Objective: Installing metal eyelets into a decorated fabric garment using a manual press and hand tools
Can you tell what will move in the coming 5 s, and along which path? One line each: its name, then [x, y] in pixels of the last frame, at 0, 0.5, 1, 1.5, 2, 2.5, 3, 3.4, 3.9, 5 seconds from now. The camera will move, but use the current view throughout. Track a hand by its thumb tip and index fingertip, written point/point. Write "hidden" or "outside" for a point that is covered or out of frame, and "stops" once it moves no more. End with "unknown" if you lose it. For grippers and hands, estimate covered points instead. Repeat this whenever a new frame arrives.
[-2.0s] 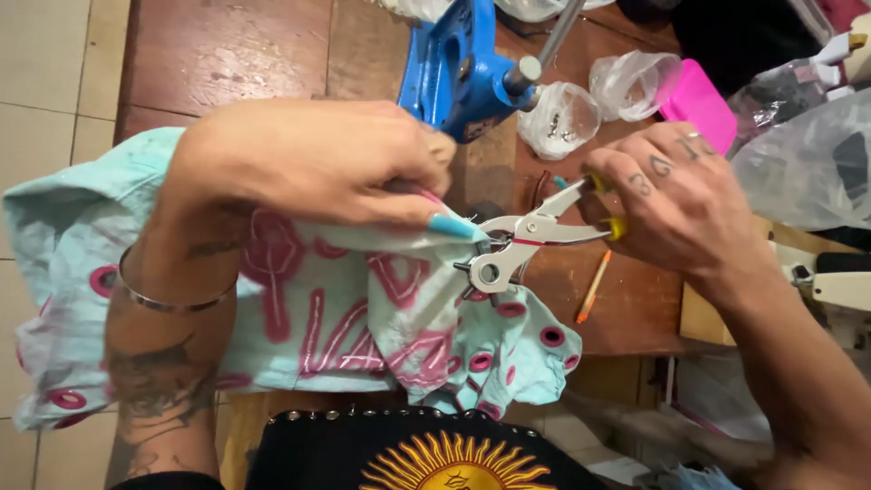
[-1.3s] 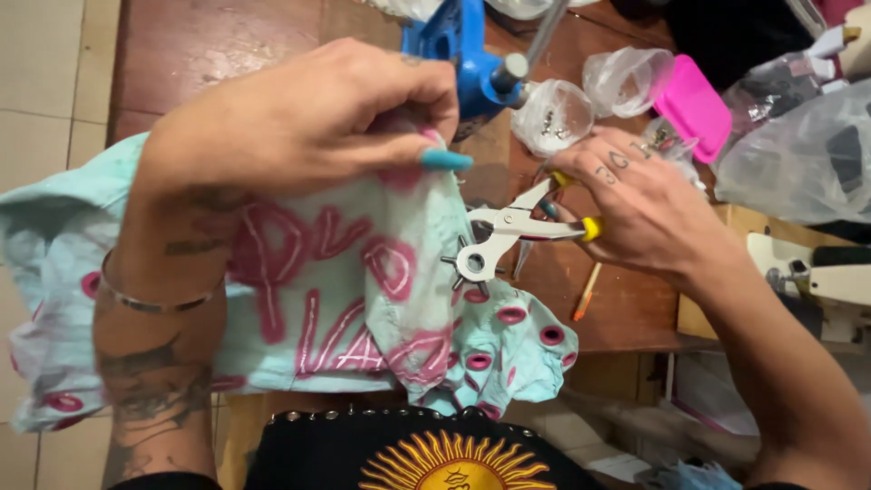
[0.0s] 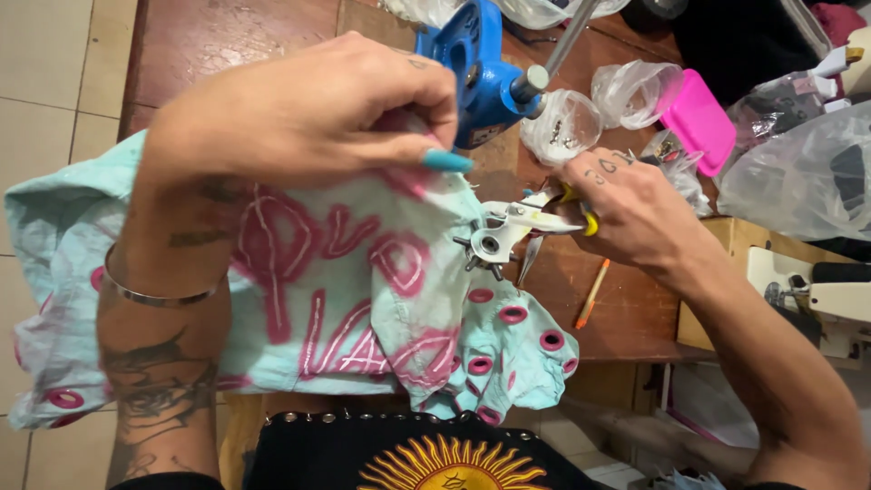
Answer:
mint fabric garment with pink lettering and eyelets: [320, 286] [315, 287] [290, 292] [284, 293] [283, 296] [300, 287] [303, 288] [288, 296] [281, 298] [344, 318]
yellow-handled rotary hole punch pliers: [524, 220] [517, 216] [512, 204] [515, 204] [512, 205] [533, 221] [514, 224] [513, 204] [508, 198] [540, 300]
left hand: [444, 152]/[426, 154] [444, 122]/[428, 119] [425, 110]/[425, 115] [423, 104]/[425, 113] [424, 106]/[421, 118] [412, 136]/[380, 145] [426, 113]/[409, 129] [429, 100]/[410, 120] [438, 96]/[409, 118] [407, 246]/[408, 220]
right hand: [574, 200]/[565, 178] [530, 237]/[519, 197] [528, 231]/[511, 201] [531, 229]/[520, 213] [525, 226]/[530, 209] [578, 215]/[555, 178] [530, 243]/[521, 209] [522, 236]/[512, 214] [524, 230]/[515, 212] [633, 274]/[609, 259]

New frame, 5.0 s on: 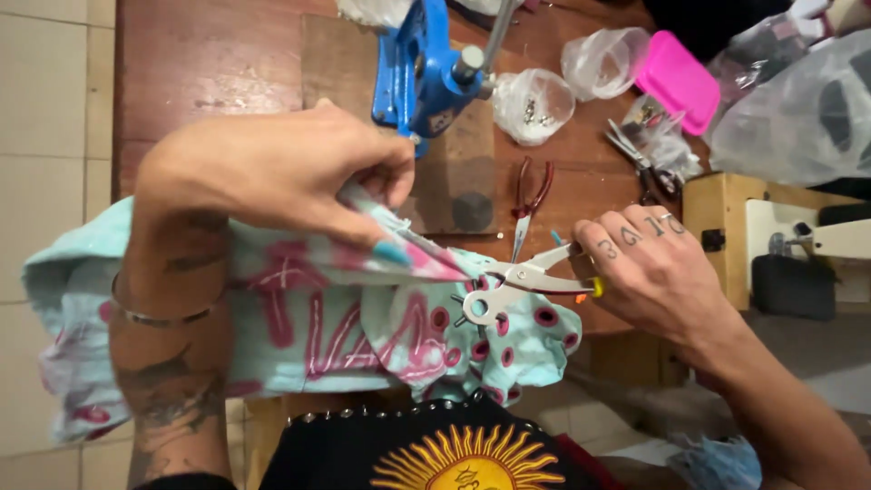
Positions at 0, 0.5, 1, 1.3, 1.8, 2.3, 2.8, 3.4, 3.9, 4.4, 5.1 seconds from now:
mint fabric garment with pink lettering and eyelets: [327, 313] [355, 327] [390, 376] [411, 380] [418, 389] [387, 366] [360, 369] [328, 381] [301, 400] [296, 406] [302, 408]
yellow-handled rotary hole punch pliers: [524, 278] [518, 262] [539, 276] [529, 271] [560, 306] [514, 259] [482, 238] [493, 262] [491, 261] [487, 270] [489, 256]
left hand: [379, 240]/[377, 215] [405, 203]/[405, 204] [397, 289]/[369, 285] [424, 266]/[422, 262] [409, 320]/[380, 320] [396, 290]/[391, 264] [376, 290]/[370, 263] [376, 318]/[378, 290] [369, 329]/[349, 307] [365, 343]/[364, 322] [370, 340]/[346, 320]
right hand: [610, 241]/[586, 229] [592, 219]/[595, 228] [628, 241]/[633, 255] [600, 260]/[603, 259] [631, 284]/[637, 281] [574, 284]/[567, 231] [555, 262]/[532, 191] [507, 289]/[487, 254] [506, 291]/[465, 261] [485, 315]/[490, 290] [495, 296]/[517, 279]

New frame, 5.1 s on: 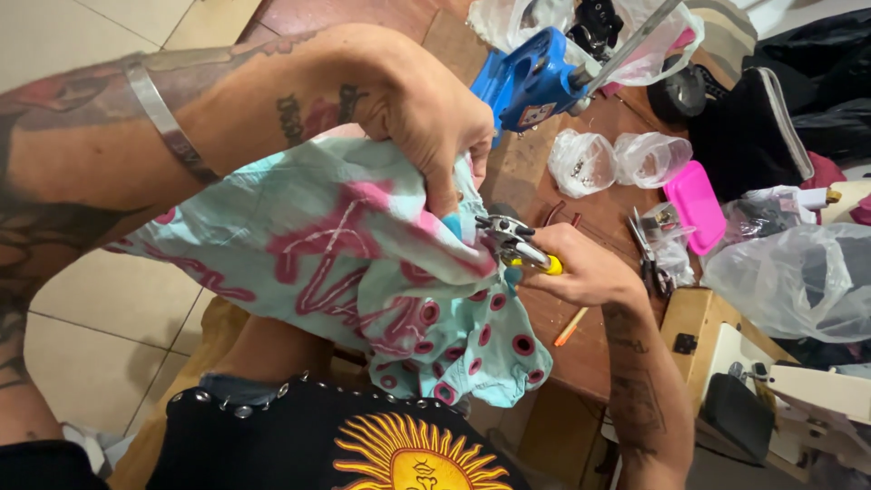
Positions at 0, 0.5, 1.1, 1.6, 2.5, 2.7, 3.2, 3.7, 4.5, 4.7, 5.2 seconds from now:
mint fabric garment with pink lettering and eyelets: [357, 256] [352, 255] [356, 252] [359, 257] [405, 253] [398, 270] [379, 319] [408, 401] [372, 359] [387, 319] [392, 289]
yellow-handled rotary hole punch pliers: [520, 246] [518, 245] [521, 243] [499, 254] [629, 286] [617, 293] stops
left hand: [437, 227]/[431, 198] [433, 223]/[432, 196] [436, 224]/[433, 201] [434, 217]/[428, 195] [449, 154]/[438, 154] [390, 138]/[375, 166] [310, 169]/[307, 182] [272, 351]/[195, 331] [291, 254]/[279, 268] [338, 180]/[302, 206] [403, 115]/[347, 120]
right hand: [514, 279]/[538, 273] [516, 280]/[537, 275] [515, 281]/[531, 274] [501, 283]/[501, 279] [616, 318]/[671, 305] [606, 319]/[652, 317] [638, 321]/[662, 317] [595, 428]/[588, 409] [551, 338]/[545, 347] [542, 308]/[537, 321] [528, 218]/[533, 241]

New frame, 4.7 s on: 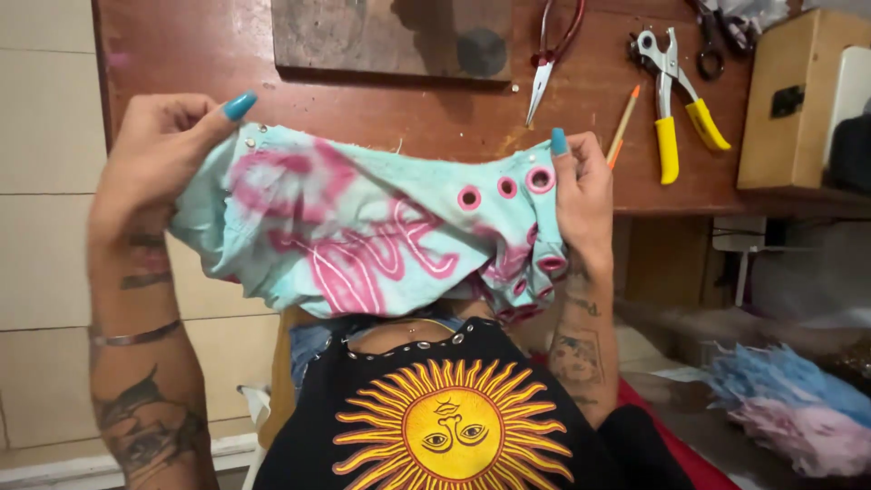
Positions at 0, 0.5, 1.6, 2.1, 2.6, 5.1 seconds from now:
mint fabric garment with pink lettering and eyelets: [381, 225] [383, 193] [412, 233] [407, 252] [411, 255] [419, 195]
left hand: [251, 103]/[233, 149] outside/[249, 31] [258, 112]/[246, 135] [485, 240]/[495, 216] [428, 242]/[419, 261] [407, 145]/[409, 146]
right hand: [555, 142]/[556, 159] [501, 40]/[525, 67] [560, 142]/[565, 164] [579, 156]/[582, 161] [544, 188]/[550, 185] unknown

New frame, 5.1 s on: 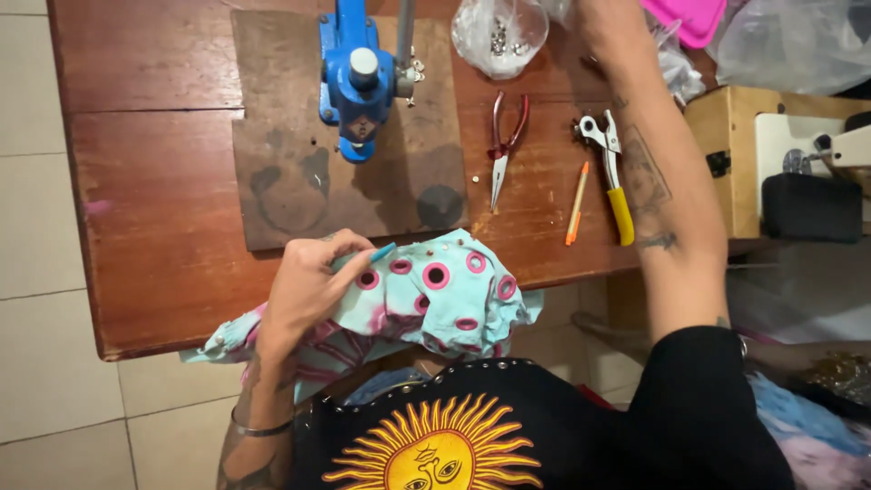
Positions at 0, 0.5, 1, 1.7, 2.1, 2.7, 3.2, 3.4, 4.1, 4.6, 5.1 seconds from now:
mint fabric garment with pink lettering and eyelets: [388, 299] [381, 299] [374, 308] [365, 315] [366, 313] [361, 319] [371, 317] [365, 319] stops
left hand: [372, 254]/[374, 254] [372, 253]/[373, 255] [367, 259]/[367, 261] [368, 258]/[364, 261] [366, 258]/[364, 260] [369, 260]/[364, 262] [385, 272]/[369, 257] stops

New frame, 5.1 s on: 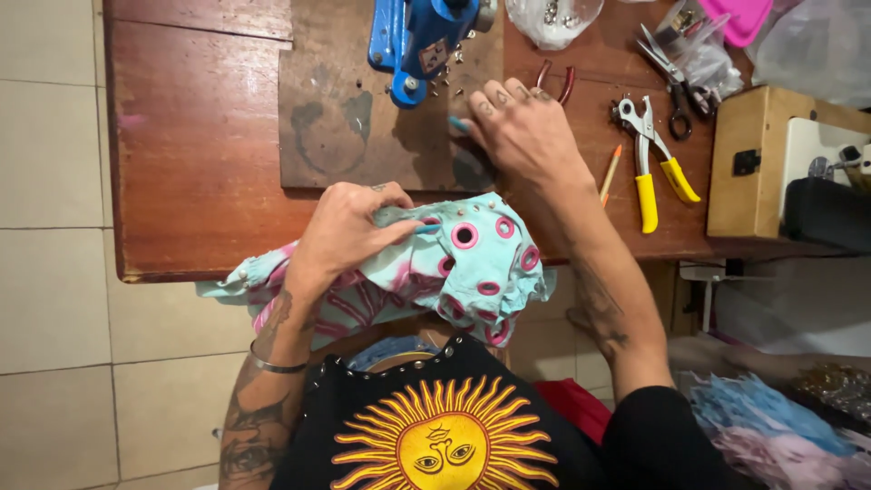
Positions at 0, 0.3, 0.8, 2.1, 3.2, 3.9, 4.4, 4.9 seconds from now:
mint fabric garment with pink lettering and eyelets: [395, 269] [394, 272] [406, 277] [416, 285] [421, 300] [415, 307] [409, 311] [417, 300]
left hand: [423, 224]/[408, 210] [431, 231]/[414, 201] [433, 225]/[429, 214] [434, 217]/[427, 221] [465, 255]/[451, 258] [458, 260]/[459, 258] [454, 263]/[448, 254] [456, 273]/[450, 265]
right hand: [460, 117]/[484, 105] [451, 140]/[460, 113] [479, 186]/[476, 187] [448, 216]/[454, 241] [486, 242]/[486, 246] [488, 254]/[477, 253] [471, 262]/[461, 257] [467, 254]/[470, 266]

